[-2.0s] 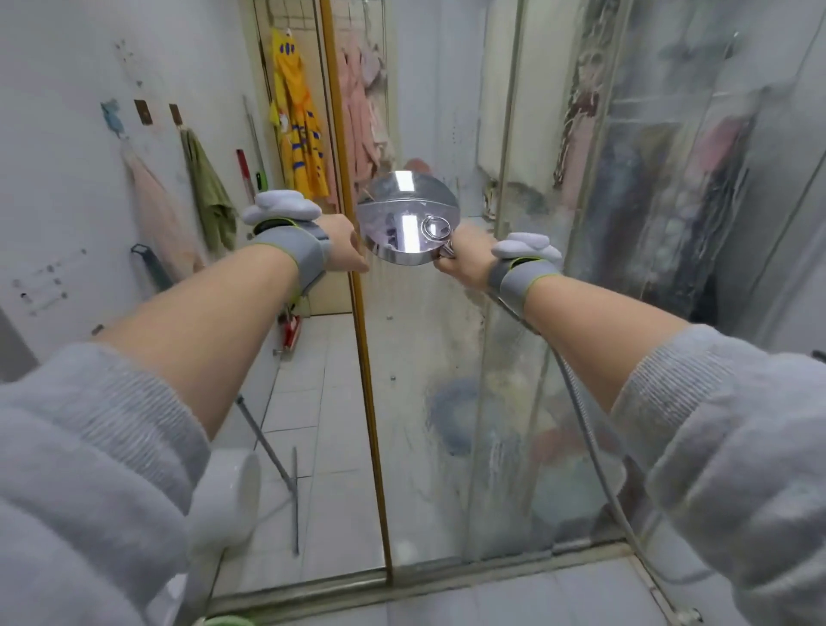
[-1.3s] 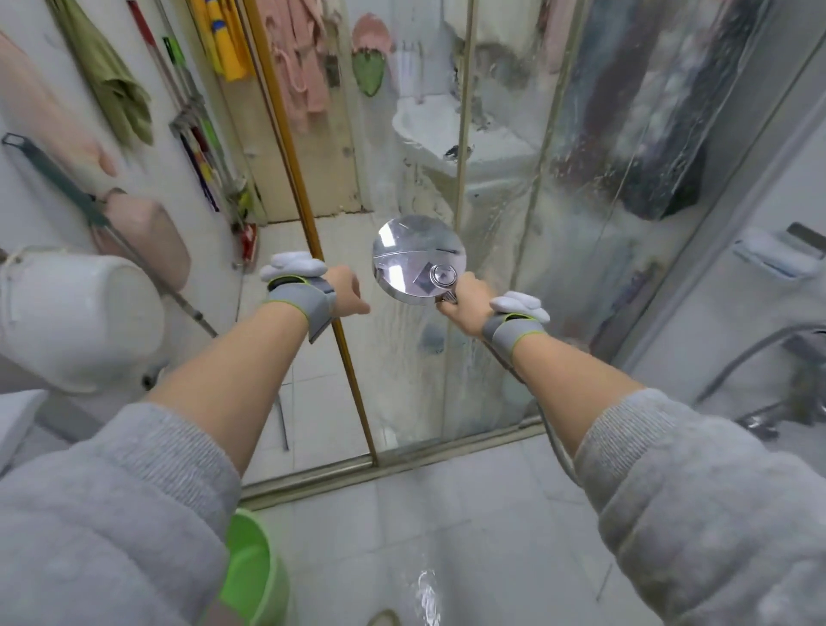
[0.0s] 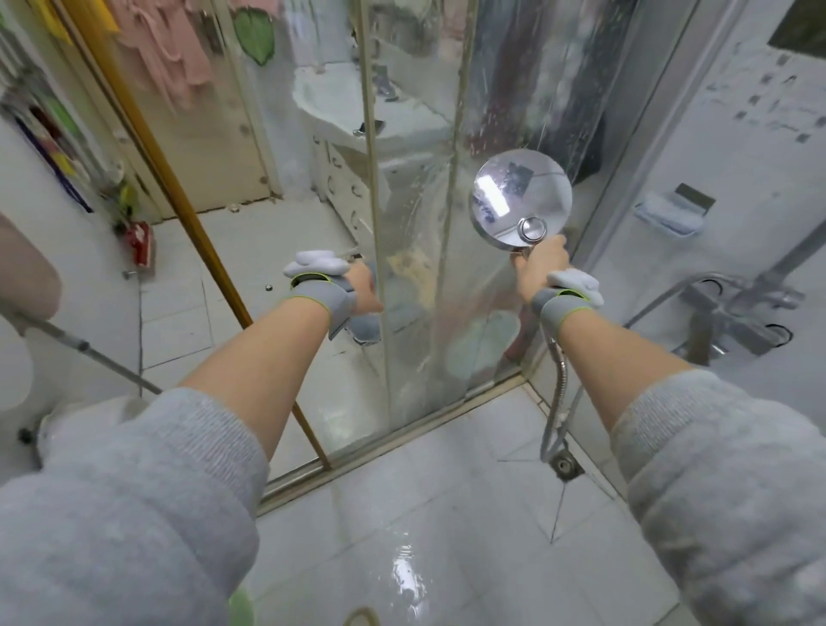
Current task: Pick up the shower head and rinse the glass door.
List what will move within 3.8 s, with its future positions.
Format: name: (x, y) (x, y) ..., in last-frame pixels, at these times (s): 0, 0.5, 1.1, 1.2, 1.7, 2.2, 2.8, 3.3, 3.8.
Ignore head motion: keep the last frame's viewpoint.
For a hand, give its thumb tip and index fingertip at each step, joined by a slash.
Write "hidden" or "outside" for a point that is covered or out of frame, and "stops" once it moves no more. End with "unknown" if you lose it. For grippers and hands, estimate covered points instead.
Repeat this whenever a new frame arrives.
chrome handheld shower head: (521, 200) (462, 271) (384, 358) (376, 367) (468, 330) (571, 303) (584, 277) (554, 286) (520, 295)
sliding glass shower door: (336, 213) (336, 213) (336, 213) (336, 213) (336, 213) (336, 213) (483, 185) (465, 197) (419, 211)
left hand: (378, 301)/(362, 304) (386, 316)/(368, 320) (313, 370)/(296, 371) (308, 377)/(292, 379) (366, 350)/(352, 353) (486, 296)/(480, 295) (528, 212)/(540, 220) (518, 261)/(511, 254) (485, 269)/(484, 260)
right hand: (522, 251)/(549, 250) (468, 313)/(497, 309) (400, 399)/(419, 387) (396, 407)/(414, 394) (471, 374)/(492, 371) (553, 334)/(570, 346) (561, 300)/(566, 316) (538, 309)/(545, 324) (508, 326)/(512, 337)

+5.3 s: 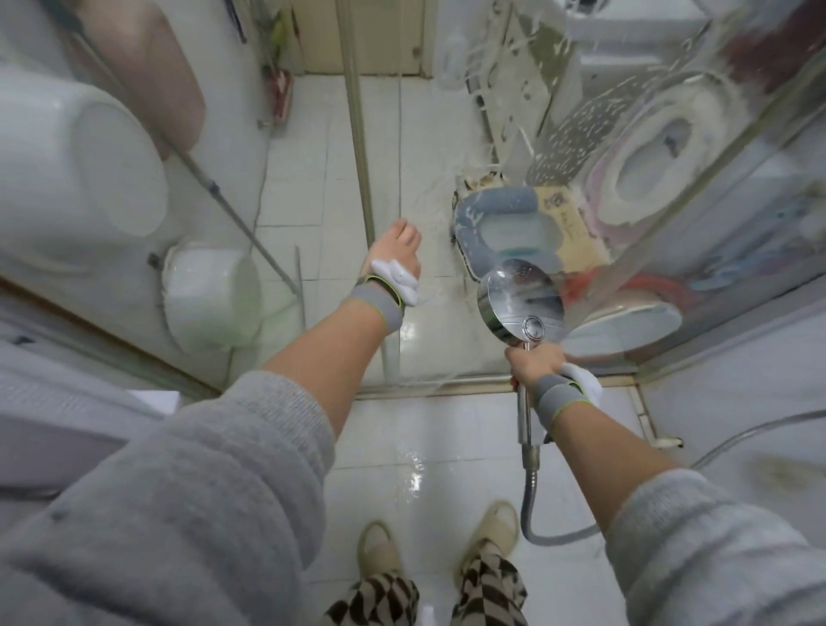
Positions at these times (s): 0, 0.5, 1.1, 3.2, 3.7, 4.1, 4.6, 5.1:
chrome handheld shower head: (521, 305) (494, 295) (586, 271) hidden hidden hidden hidden hidden
sliding glass shower door: (232, 207) (250, 215) hidden hidden hidden hidden hidden hidden
left hand: (404, 270)/(401, 250) (399, 273)/(403, 249) (422, 282)/(412, 281) unknown
right hand: (510, 353)/(510, 369) (480, 345)/(485, 355) (563, 329)/(564, 342) unknown

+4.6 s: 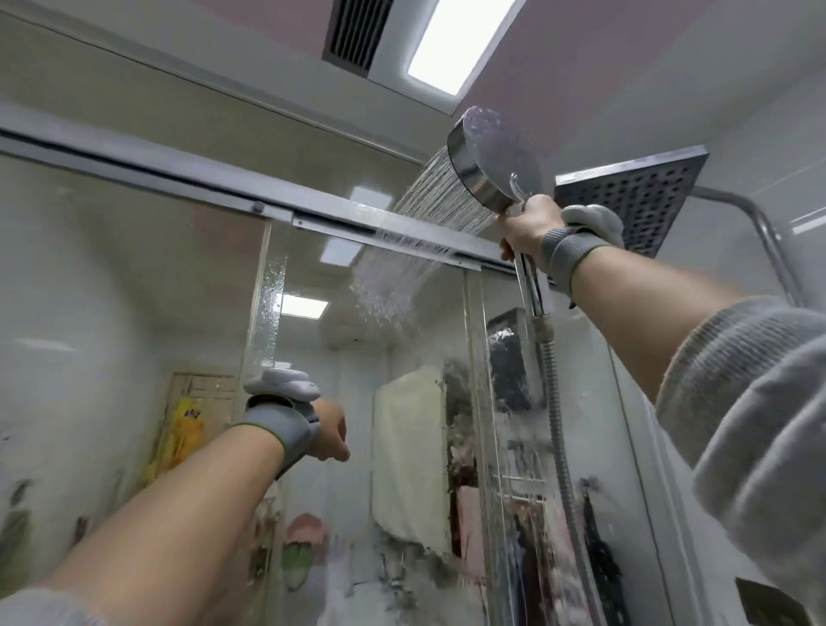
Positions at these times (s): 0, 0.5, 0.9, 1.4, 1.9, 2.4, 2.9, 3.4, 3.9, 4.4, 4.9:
chrome handheld shower head: (497, 163) (427, 246) (479, 255) (579, 242) (440, 318) (372, 435) (466, 481) outside outside outside (571, 622)
left hand: (345, 450)/(331, 453) (265, 467)/(244, 472) (324, 479)/(305, 485) (436, 480)/(420, 483) (330, 513)/(307, 524) (268, 572)/(239, 583) (328, 618)/outside outside outside outside outside
right hand: (496, 222)/(499, 240) (449, 301)/(449, 310) (500, 301)/(501, 312) (601, 287)/(603, 277) (463, 365)/(466, 382) (404, 480)/(408, 487) (511, 524)/(520, 534) outside outside outside outside

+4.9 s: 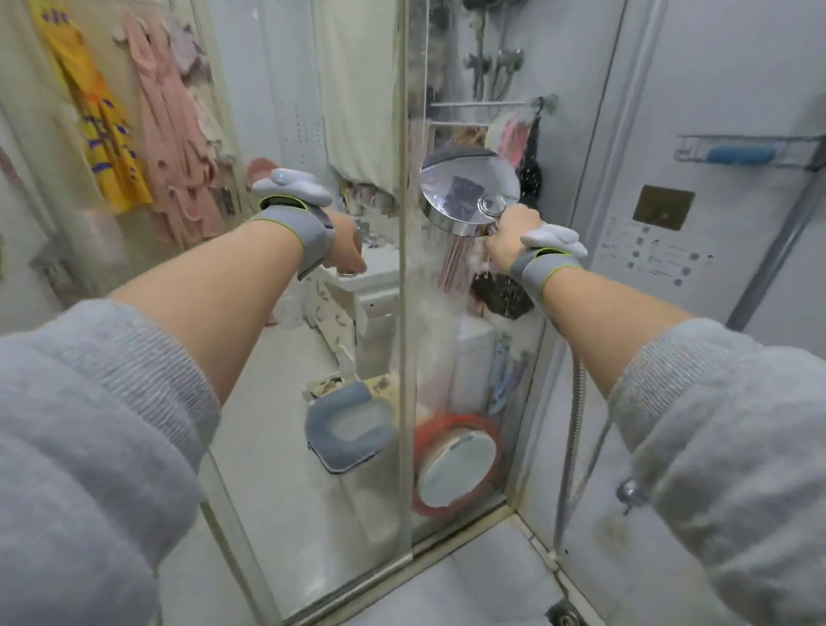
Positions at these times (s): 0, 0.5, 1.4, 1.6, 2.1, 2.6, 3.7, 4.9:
chrome handheld shower head: (470, 191) outside outside outside outside outside (533, 173) (474, 362)
left hand: (361, 266)/(344, 275) (410, 91)/(390, 99) outside outside outside (439, 34)/(425, 42) (453, 253)/(441, 254) (415, 387)/(407, 386)
right hand: (495, 233)/(501, 239) (560, 0)/(563, 10) outside outside outside outside (561, 220)/(559, 229) (473, 402)/(474, 412)

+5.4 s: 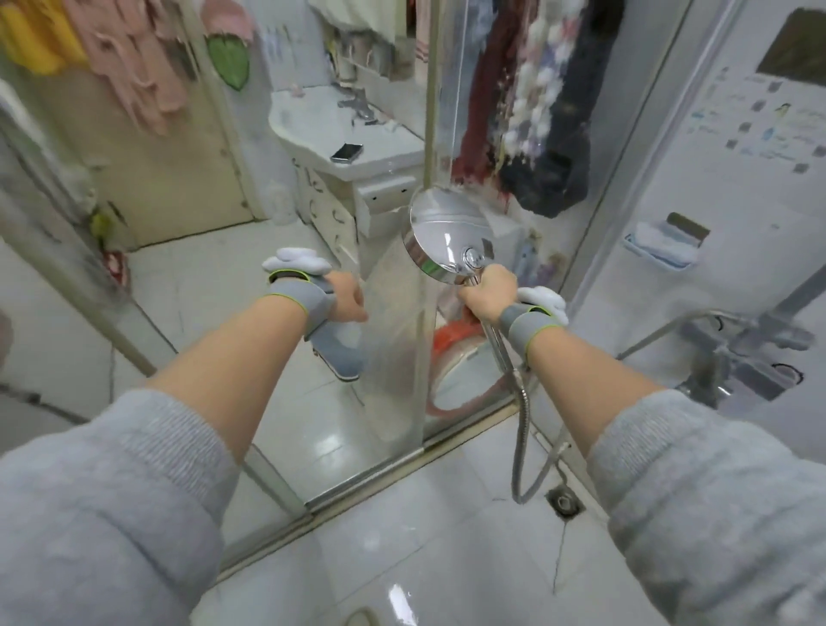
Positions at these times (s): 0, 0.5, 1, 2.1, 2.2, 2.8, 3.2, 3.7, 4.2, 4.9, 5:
chrome handheld shower head: (448, 238) (275, 282) (244, 354) outside outside outside outside outside outside outside outside
chrome faucet lever: (709, 378) (709, 378) (709, 378) (709, 378) (709, 378) (725, 380) (726, 379) (759, 366) stops
left hand: (361, 314)/(349, 315) (207, 393)/(190, 395) (178, 431)/(164, 427) (657, 356)/(632, 349) (688, 365)/(664, 357) (700, 390)/(684, 389) (709, 416)/(691, 410) (794, 405)/(794, 381) outside outside outside
right hand: (464, 291)/(472, 299) (329, 333)/(331, 346) (303, 397)/(303, 407) outside outside outside outside outside outside outside outside

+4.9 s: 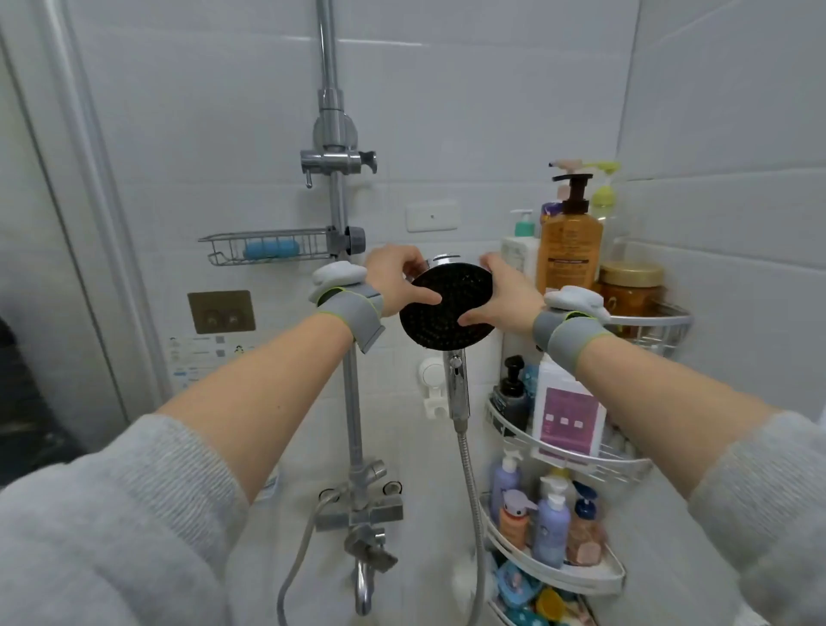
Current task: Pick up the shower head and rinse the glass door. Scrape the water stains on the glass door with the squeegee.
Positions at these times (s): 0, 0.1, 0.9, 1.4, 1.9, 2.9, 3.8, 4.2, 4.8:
chrome handheld shower head: (447, 306) (440, 284) outside outside outside hidden hidden hidden hidden
left hand: (438, 297)/(424, 277) (432, 274)/(417, 255) outside outside outside (584, 401)/(569, 398) unknown
right hand: (457, 321)/(473, 273) (448, 303)/(469, 264) (380, 7)/outside outside outside (614, 473)/(625, 470) unknown

